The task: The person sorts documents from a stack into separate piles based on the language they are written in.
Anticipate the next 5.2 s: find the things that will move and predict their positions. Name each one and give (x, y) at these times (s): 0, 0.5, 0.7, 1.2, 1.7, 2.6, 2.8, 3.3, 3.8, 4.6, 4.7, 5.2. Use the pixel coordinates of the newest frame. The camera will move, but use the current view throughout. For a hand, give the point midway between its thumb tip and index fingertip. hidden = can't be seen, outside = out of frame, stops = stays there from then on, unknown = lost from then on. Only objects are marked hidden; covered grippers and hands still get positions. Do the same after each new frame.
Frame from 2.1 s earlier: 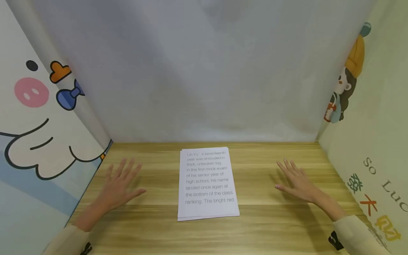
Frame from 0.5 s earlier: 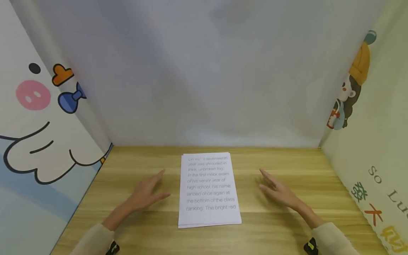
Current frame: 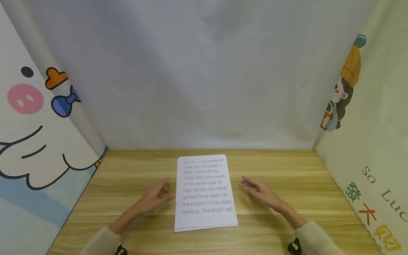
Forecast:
left hand: (172, 183) (176, 185) (178, 185) (181, 183) (181, 189) (182, 192) (182, 191) (181, 190) (180, 188) (179, 187) (178, 187) (174, 184)
right hand: (239, 179) (232, 181) (231, 182) (229, 184) (231, 186) (229, 187) (229, 186) (229, 186) (229, 186) (229, 186) (229, 185) (226, 183)

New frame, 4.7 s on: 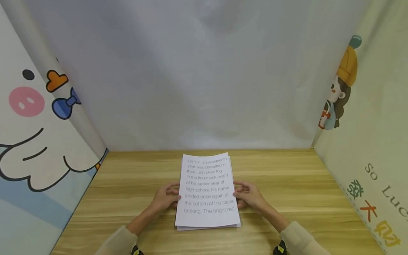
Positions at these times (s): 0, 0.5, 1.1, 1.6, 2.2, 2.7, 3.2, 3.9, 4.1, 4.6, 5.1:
white sheet with English text: (207, 188) (203, 186) (192, 186) (181, 186) (168, 186) (154, 187) (146, 193) stops
left hand: (179, 187) (175, 185) (163, 185) (152, 186) (141, 186) (128, 186) (121, 188) (116, 188) (122, 185) (146, 179) (156, 180)
right hand: (229, 185) (226, 182) (217, 182) (206, 182) (193, 181) (180, 182) (171, 187) (173, 189) (178, 187) (204, 182) (233, 178)

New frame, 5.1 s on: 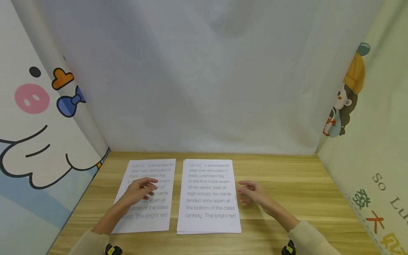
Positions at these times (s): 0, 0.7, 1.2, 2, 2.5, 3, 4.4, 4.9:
left hand: (156, 181) (173, 190) (180, 193) (181, 194) (183, 192) (185, 193) (181, 191) (175, 190)
right hand: (235, 182) (239, 191) (234, 193) (233, 193) (234, 193) (234, 193) (235, 192) (229, 191)

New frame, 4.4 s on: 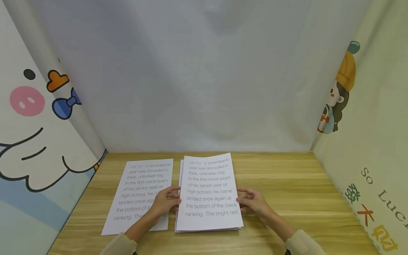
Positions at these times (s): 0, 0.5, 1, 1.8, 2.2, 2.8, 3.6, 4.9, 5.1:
white sheet with English text: (208, 191) (203, 190) (196, 190) (184, 186) (177, 185) (157, 186) (145, 190) (144, 194) (144, 194)
left hand: (179, 191) (173, 189) (167, 189) (155, 186) (148, 186) (128, 187) (117, 191) (121, 189) (129, 187)
right hand: (233, 190) (227, 189) (221, 189) (209, 185) (202, 183) (183, 183) (172, 187) (175, 186) (179, 184)

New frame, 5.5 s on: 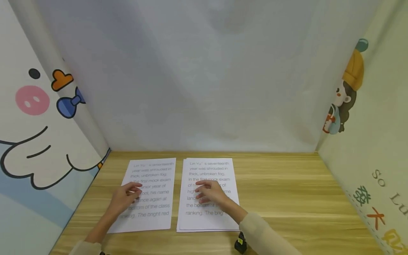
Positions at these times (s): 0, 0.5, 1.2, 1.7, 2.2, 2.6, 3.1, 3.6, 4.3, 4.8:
left hand: (143, 185) (160, 184) (168, 185) (174, 188) (181, 191) (182, 191) (182, 192) (181, 191) (182, 188) (181, 188)
right hand: (195, 182) (216, 181) (235, 184) (237, 187) (235, 189) (233, 189) stops

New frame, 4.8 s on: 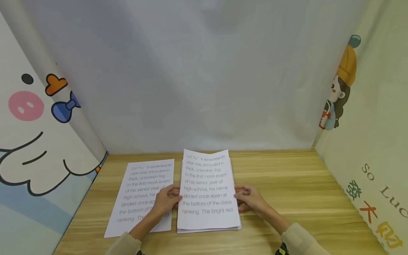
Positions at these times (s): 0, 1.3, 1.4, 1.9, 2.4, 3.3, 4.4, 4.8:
white sheet with English text: (207, 189) (195, 183) (194, 183) (184, 182) (173, 184) (153, 188) (145, 195) (145, 194)
left hand: (181, 189) (167, 185) (166, 185) (156, 184) (145, 185) (127, 189) (119, 194) (118, 194)
right hand: (230, 188) (220, 183) (219, 183) (210, 183) (199, 183) (181, 186) (172, 190) (171, 189)

